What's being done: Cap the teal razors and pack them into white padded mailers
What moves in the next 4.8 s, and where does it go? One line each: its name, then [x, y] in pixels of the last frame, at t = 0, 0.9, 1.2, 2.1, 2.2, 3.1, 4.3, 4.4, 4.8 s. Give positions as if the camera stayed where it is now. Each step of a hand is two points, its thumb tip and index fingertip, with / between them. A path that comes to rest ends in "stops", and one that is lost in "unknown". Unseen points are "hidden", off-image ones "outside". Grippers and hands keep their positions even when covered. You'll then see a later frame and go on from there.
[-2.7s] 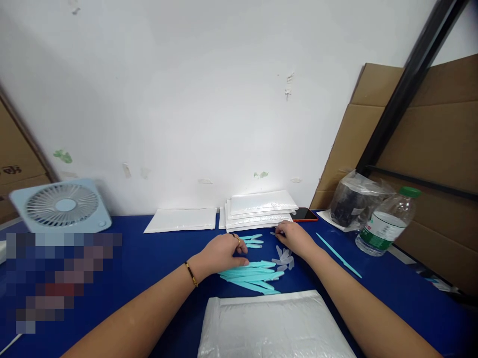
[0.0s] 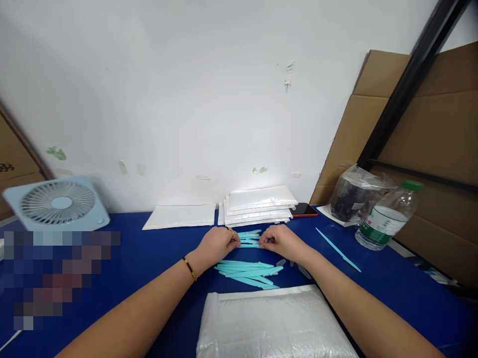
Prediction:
teal razor: hidden hidden hidden [252, 265] [252, 259] [253, 255] hidden hidden hidden
clear razor cap: hidden [281, 264] [281, 264] [278, 264] [276, 263] [270, 251] hidden hidden hidden
left hand: [237, 243]/[238, 246] [243, 255]/[242, 256] [243, 255]/[242, 256] [246, 264]/[243, 261] [243, 258]/[242, 259] [246, 259]/[242, 257] [245, 254]/[241, 256] [244, 252]/[240, 254] [246, 248]/[243, 248]
right hand: [265, 244]/[262, 246] [277, 244]/[273, 246] [277, 246]/[275, 248] [285, 268]/[284, 265] [286, 265]/[284, 265] [275, 254]/[274, 251] [272, 257]/[273, 255] [274, 253]/[276, 252] [265, 249]/[266, 248]

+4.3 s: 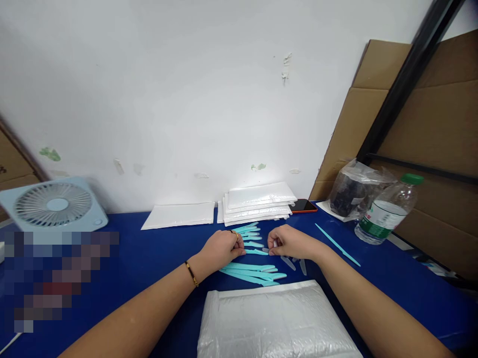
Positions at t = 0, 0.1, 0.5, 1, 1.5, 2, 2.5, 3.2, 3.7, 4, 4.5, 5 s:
teal razor: hidden hidden hidden [257, 262] [251, 239] [252, 239] hidden hidden hidden hidden hidden hidden
teal razor: hidden hidden hidden hidden hidden hidden [255, 258] [250, 230] [246, 228] [250, 230] hidden hidden
clear razor cap: hidden hidden hidden [281, 259] [274, 238] [267, 238] hidden hidden hidden hidden hidden hidden
clear razor cap: hidden hidden hidden hidden hidden hidden [289, 241] [273, 219] [269, 220] [264, 227] hidden hidden
left hand: [245, 252]/[241, 254] [243, 249]/[239, 251] [245, 245]/[242, 246] [246, 261]/[244, 262] [239, 239]/[239, 242] [241, 239]/[242, 242] [244, 258]/[243, 255] [240, 235]/[240, 240] [237, 230]/[235, 236] [240, 230]/[238, 237] [247, 253]/[248, 248] [247, 258]/[244, 255]
right hand: [272, 254]/[273, 252] [273, 250]/[275, 249] [264, 246]/[265, 246] [289, 263]/[287, 261] [277, 239]/[275, 239] [266, 242]/[265, 239] [296, 242]/[294, 241] [277, 217]/[276, 215] [276, 224]/[274, 223] [271, 232]/[267, 230] [296, 250]/[288, 249] [289, 251]/[284, 250]

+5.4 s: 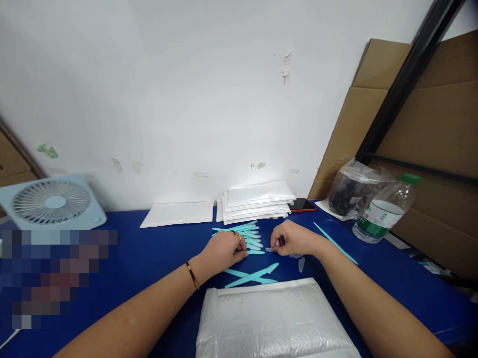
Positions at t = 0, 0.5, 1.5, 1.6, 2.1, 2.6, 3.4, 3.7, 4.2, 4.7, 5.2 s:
bunch of teal razors: [243, 236] [243, 236] [243, 236] [243, 236] [243, 236] [243, 236] [243, 236] [243, 236] [247, 240] [252, 245] [259, 242]
teal razor: [252, 275] [252, 275] [262, 268] [262, 265] [258, 257] [256, 257] hidden hidden hidden hidden hidden
teal razor: [246, 276] [246, 276] [246, 276] [246, 276] [246, 276] [246, 276] [252, 229] [251, 228] hidden hidden hidden
clear razor cap: [296, 256] [296, 256] [290, 252] [286, 252] [273, 256] hidden hidden hidden hidden hidden hidden
clear razor cap: [301, 264] [301, 264] [301, 264] [301, 264] [301, 264] [301, 264] [268, 217] [265, 218] hidden hidden hidden
left hand: [246, 254]/[244, 255] [248, 256]/[243, 256] [256, 274]/[252, 270] [252, 267]/[250, 267] [247, 255]/[244, 262] [251, 255]/[251, 250] [246, 234]/[244, 240] [246, 232]/[244, 238] [249, 245]/[244, 236] [240, 256]/[248, 237] [251, 245]/[251, 241]
right hand: [280, 250]/[274, 253] [274, 252]/[273, 251] [296, 256]/[294, 252] [290, 256]/[288, 252] [281, 261]/[282, 258] [285, 254]/[279, 249] [275, 212]/[276, 213] [272, 213]/[275, 215] [260, 247]/[265, 244] [264, 258]/[252, 232] [268, 240]/[260, 234]

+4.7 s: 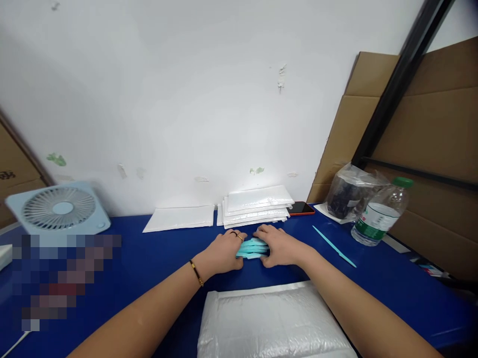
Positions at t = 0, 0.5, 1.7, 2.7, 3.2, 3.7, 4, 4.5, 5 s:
white padded mailer: [270, 321] [270, 321] [270, 321] [240, 341] [221, 353] [219, 310] [218, 300] [226, 285] [225, 294]
bunch of teal razors: [252, 248] [257, 244] [299, 298] [368, 261] [340, 274] [328, 282] [316, 293] [284, 287] [283, 298]
left hand: [240, 259]/[248, 240] [251, 249]/[251, 244] [270, 271]/[288, 242] unknown
right hand: [264, 261]/[252, 235] [267, 244]/[260, 237] [279, 285]/[289, 283] [339, 265]/[342, 268] [329, 287]/[336, 285] [326, 304]/[330, 299] [321, 312]/[327, 310] [309, 292]/[299, 284] [298, 333]/[267, 269]

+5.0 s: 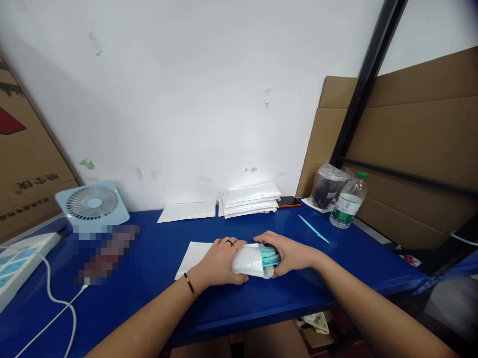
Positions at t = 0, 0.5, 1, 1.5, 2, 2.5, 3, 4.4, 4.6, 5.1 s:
white padded mailer: [226, 262] [230, 260] [234, 261] [236, 260] [235, 260] [235, 260] [227, 260] [247, 188] stops
bunch of teal razors: [267, 257] [267, 260] [272, 259] [275, 266] [275, 266] hidden hidden hidden hidden hidden
left hand: [247, 285]/[249, 245] [198, 249]/[192, 237] [202, 252]/[194, 240] [204, 255]/[197, 242] [202, 255]/[195, 243] [205, 257]/[195, 241] [258, 303]/[271, 275] [197, 213]/[192, 198] [199, 219]/[198, 204] [196, 209]/[197, 209]
right hand: [277, 277]/[257, 240] [293, 233]/[274, 227] [287, 240]/[279, 232] [273, 254]/[269, 257] [277, 263]/[274, 267] [288, 259]/[271, 256] [265, 259]/[261, 254] [263, 182]/[266, 179] [265, 182]/[267, 176] [248, 204]/[245, 191]

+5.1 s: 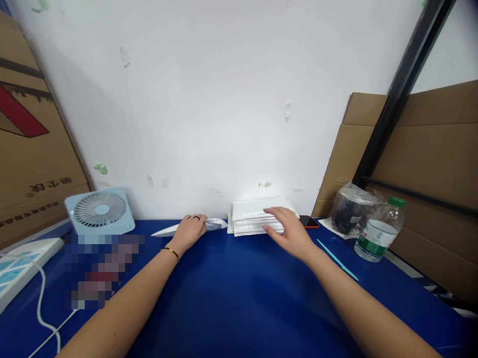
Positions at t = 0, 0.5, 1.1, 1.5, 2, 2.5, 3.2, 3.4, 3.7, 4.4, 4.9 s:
white padded mailer: [191, 227] [229, 259] [232, 216] [217, 225] [175, 261] [203, 261] [215, 224] [175, 228] [182, 241] [200, 249] [216, 260]
bunch of teal razors: hidden hidden [263, 260] [266, 258] [276, 267] [275, 275] [273, 276] [272, 274] [275, 275] [257, 287] [248, 308]
left hand: [205, 224]/[206, 224] [242, 275]/[244, 233] [267, 245]/[263, 238] [241, 241]/[247, 233] [185, 280]/[209, 255] [192, 275]/[216, 237] [239, 233]/[246, 232] [192, 232]/[211, 221] [183, 255]/[199, 232] [207, 265]/[216, 241] [225, 268]/[232, 250]
right hand: [266, 226]/[263, 210] [268, 234]/[261, 241] [268, 244]/[261, 246] [264, 240]/[265, 249] [291, 242]/[298, 259] [283, 247]/[286, 260] [282, 247]/[285, 260] [282, 247]/[284, 260] [302, 312]/[276, 249] [273, 309]/[259, 282] [275, 333]/[254, 302]

